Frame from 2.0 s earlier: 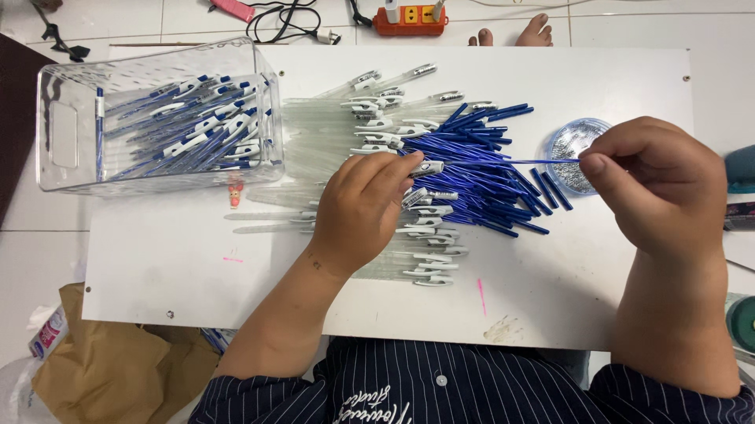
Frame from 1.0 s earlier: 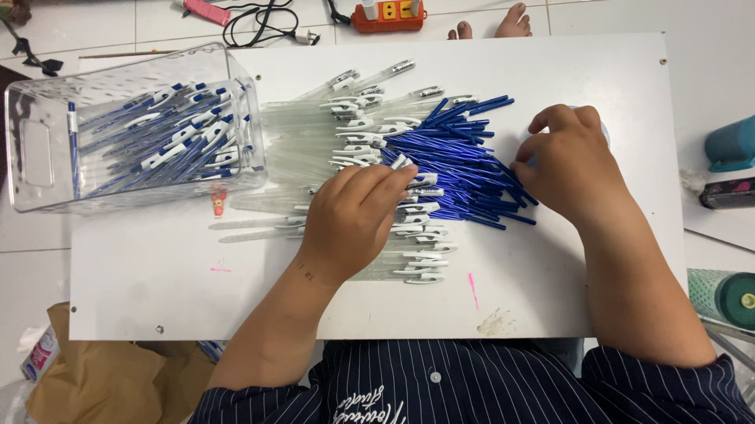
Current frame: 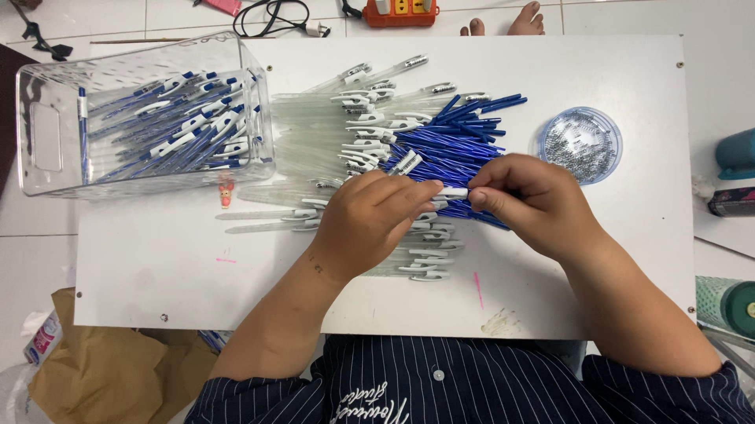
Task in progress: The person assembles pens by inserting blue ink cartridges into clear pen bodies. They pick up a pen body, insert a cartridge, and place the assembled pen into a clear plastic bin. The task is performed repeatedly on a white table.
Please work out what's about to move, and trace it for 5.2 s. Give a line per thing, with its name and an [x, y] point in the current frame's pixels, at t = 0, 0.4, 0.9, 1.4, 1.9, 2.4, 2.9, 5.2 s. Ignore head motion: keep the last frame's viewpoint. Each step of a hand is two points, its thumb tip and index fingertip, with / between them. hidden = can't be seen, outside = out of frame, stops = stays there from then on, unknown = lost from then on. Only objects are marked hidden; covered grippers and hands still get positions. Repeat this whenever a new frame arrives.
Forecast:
clear pen body with white clip: [444, 193] [445, 210] [427, 194] [430, 191] [428, 193] [428, 193] [426, 195] [219, 132]
left hand: [428, 202]/[446, 184] [432, 215]/[449, 190] [428, 204]/[427, 186] [419, 202]/[427, 186] [415, 201]/[427, 188] [417, 201]/[425, 191] [415, 202]/[424, 189] [234, 163]/[235, 148]
right hand: [473, 194]/[473, 186] [472, 201]/[466, 164] [483, 185]/[475, 170] [481, 180]/[475, 176] [473, 184]/[470, 185] [476, 184]/[473, 182] [462, 198]/[458, 187] [665, 150]/[659, 145]

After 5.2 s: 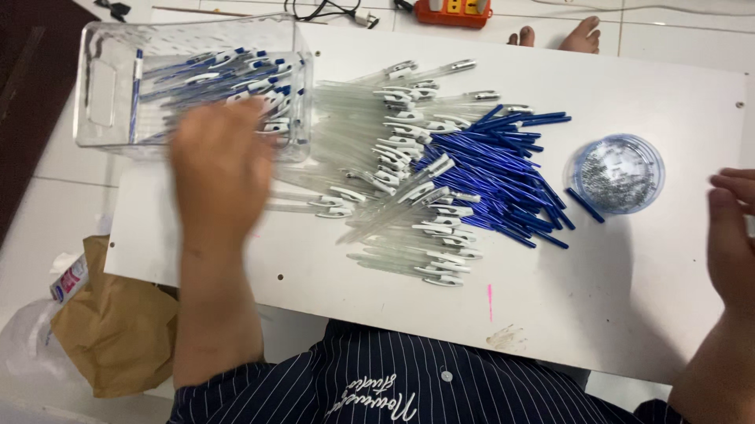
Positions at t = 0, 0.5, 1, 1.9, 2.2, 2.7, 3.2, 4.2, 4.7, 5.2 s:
clear pen body with white clip: hidden [394, 190] [467, 179] [450, 177] [444, 177] [444, 182] [449, 196] [454, 188] [457, 187] [434, 164]
dark blue pen plunger: hidden hidden hidden hidden [488, 115] [488, 115] [488, 115] [488, 115] [493, 117] [526, 112]
left hand: [276, 139]/[279, 126] [363, 181]/[391, 186] [445, 183]/[470, 166] [451, 210]/[484, 195] [439, 188]/[450, 166] [432, 187]/[448, 175] [436, 196]/[455, 188] [431, 188]/[457, 177] [439, 186]/[461, 176] [434, 180]/[444, 152]
right hand: [714, 191]/[708, 184] [627, 170]/[625, 164] [635, 155]/[642, 154] [522, 200]/[517, 188] [521, 182]/[518, 171] [640, 172]/[629, 171] [644, 180]/[628, 181] [529, 114]/[511, 102] [536, 115]/[508, 110] [564, 117]/[554, 114]

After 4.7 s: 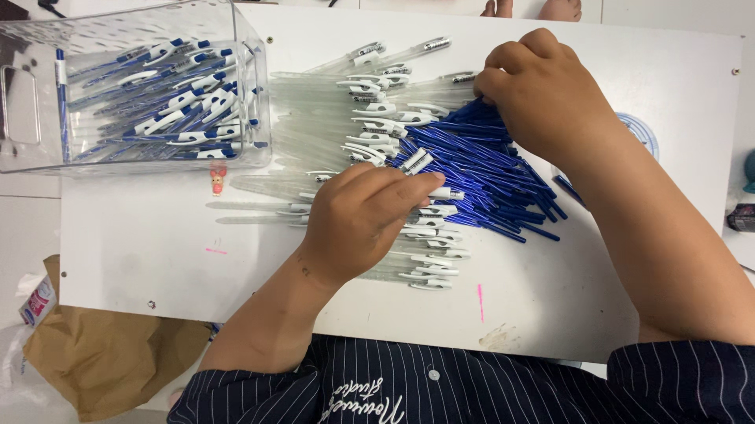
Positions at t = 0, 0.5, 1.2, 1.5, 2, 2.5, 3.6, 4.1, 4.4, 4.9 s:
clear pen body with white clip: [434, 193] [408, 169] [411, 186] [410, 177] [425, 206] [406, 231] [410, 205] [408, 205] [398, 201] [148, 110]
dark blue pen plunger: [470, 107] [507, 117] [469, 173] [467, 168] [471, 200] [482, 225] [466, 194] [460, 195] [459, 187] hidden
left hand: [415, 191]/[437, 182] [408, 187]/[417, 154] [399, 195]/[422, 159] [396, 191]/[416, 150] [420, 206]/[442, 169] [439, 223]/[437, 200] [425, 202]/[427, 189] [430, 207]/[427, 190] [424, 201]/[425, 181] [153, 123]/[153, 95]
right hand: [517, 95]/[487, 91] [549, 104]/[538, 101] [531, 153]/[517, 149] [527, 155]/[519, 151] [517, 175]/[507, 178] [541, 181]/[529, 184] [503, 165]/[493, 179] [497, 168]/[495, 183] [499, 180]/[492, 157] [705, 146]/[692, 123]

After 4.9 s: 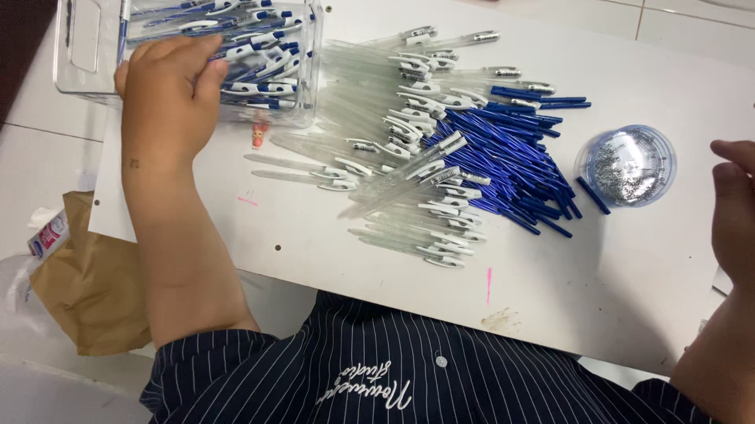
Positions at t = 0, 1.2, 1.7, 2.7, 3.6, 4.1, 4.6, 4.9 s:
clear pen body with white clip: [226, 49] [252, 79] stops
clear pen body with white clip: [407, 172] [408, 161] [496, 194] [483, 175] [469, 159] [480, 168] [485, 159] [484, 158]
thin blue ink cartridge: hidden hidden hidden hidden [643, 141] [576, 161] [489, 159] [488, 157]
dark blue pen plunger: hidden [577, 109] [577, 109] [577, 109] [577, 109] [577, 109] [568, 106] [564, 117]
left hand: [217, 67]/[221, 41] [389, 177]/[398, 155] [457, 214]/[494, 207] [457, 190]/[481, 177] [419, 175]/[462, 154] [427, 181]/[470, 160] [430, 176]/[475, 154] [429, 176]/[472, 154]
right hand: [727, 168]/[718, 146] [654, 156]/[653, 154] [684, 143]/[689, 151] [540, 161]/[547, 144] outside/[754, 134] [669, 147]/[648, 148] [591, 110]/[577, 95] [592, 133]/[580, 127]

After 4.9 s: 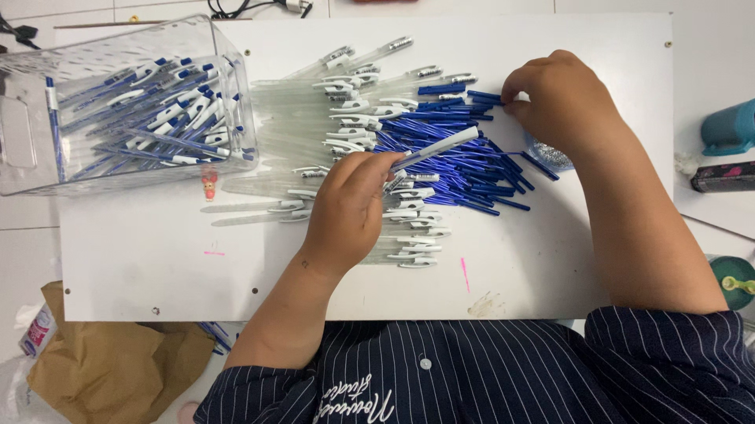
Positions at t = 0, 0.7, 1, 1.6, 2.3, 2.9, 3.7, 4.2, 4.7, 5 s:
clear pen body with white clip: [418, 155] [413, 159] [417, 161] [429, 168] [429, 171] [209, 118] hidden hidden hidden hidden
clear pen body with white clip: hidden hidden hidden hidden hidden [343, 213] [355, 195] [353, 190] [396, 179] [417, 163]
thin blue ink cartridge: [418, 155] [413, 159] [417, 161] [423, 170] [424, 173] hidden hidden hidden hidden hidden
dark blue pen plunger: [488, 98] [498, 115] [503, 132] [488, 149] hidden hidden hidden hidden hidden hidden
left hand: [369, 186]/[401, 156] [379, 178]/[400, 158] [377, 185]/[401, 162] [387, 186]/[410, 169] [381, 190]/[408, 170] [158, 168]/[181, 138] [367, 220]/[363, 205] [357, 210]/[357, 207] [374, 189]/[375, 182] [401, 174]/[408, 162]
right hand: [519, 106]/[507, 103] [522, 128]/[512, 115] [530, 133]/[518, 127] [493, 150]/[488, 152] [492, 133]/[500, 170] [666, 105]/[639, 103] [582, 128]/[583, 117] [584, 121]/[553, 109] [565, 122]/[564, 118] [510, 162]/[509, 159]

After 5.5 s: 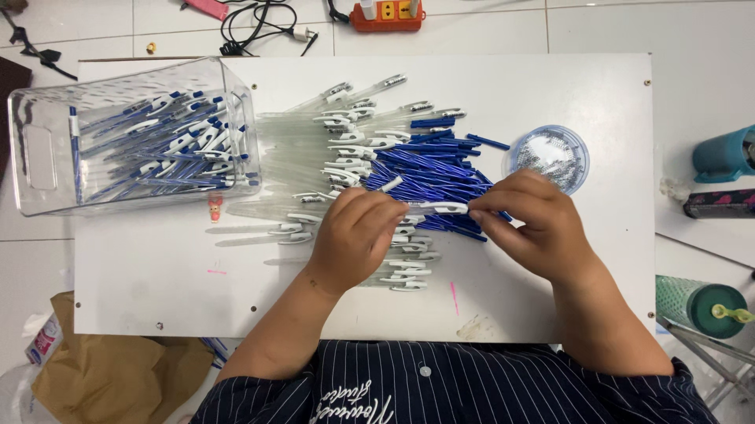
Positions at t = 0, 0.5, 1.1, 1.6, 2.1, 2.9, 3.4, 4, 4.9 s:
clear pen body with white clip: [413, 208] [388, 194] [390, 197] [392, 196] [408, 202] [393, 197] [405, 203] [407, 203] [424, 213]
thin blue ink cartridge: hidden hidden hidden [476, 179] [408, 203] [394, 195] [405, 201] [407, 200] [423, 213]
dark blue pen plunger: [488, 143] [488, 143] [488, 143] [488, 143] [488, 143] [482, 165] [475, 198] [484, 193] [485, 214]
left hand: [398, 215]/[409, 207] [379, 207]/[385, 194] [378, 209]/[381, 193] [383, 205]/[384, 196] [396, 215]/[404, 200] [383, 207]/[390, 196] [391, 213]/[400, 201] [392, 206]/[402, 199] [402, 216]/[416, 213]
right hand: [474, 207]/[471, 205] [473, 189]/[473, 171] [473, 188]/[469, 183] [536, 172]/[528, 171] [478, 212]/[486, 161] [495, 170]/[489, 166] [501, 195]/[497, 195] [512, 191]/[511, 193] [503, 204]/[498, 207]

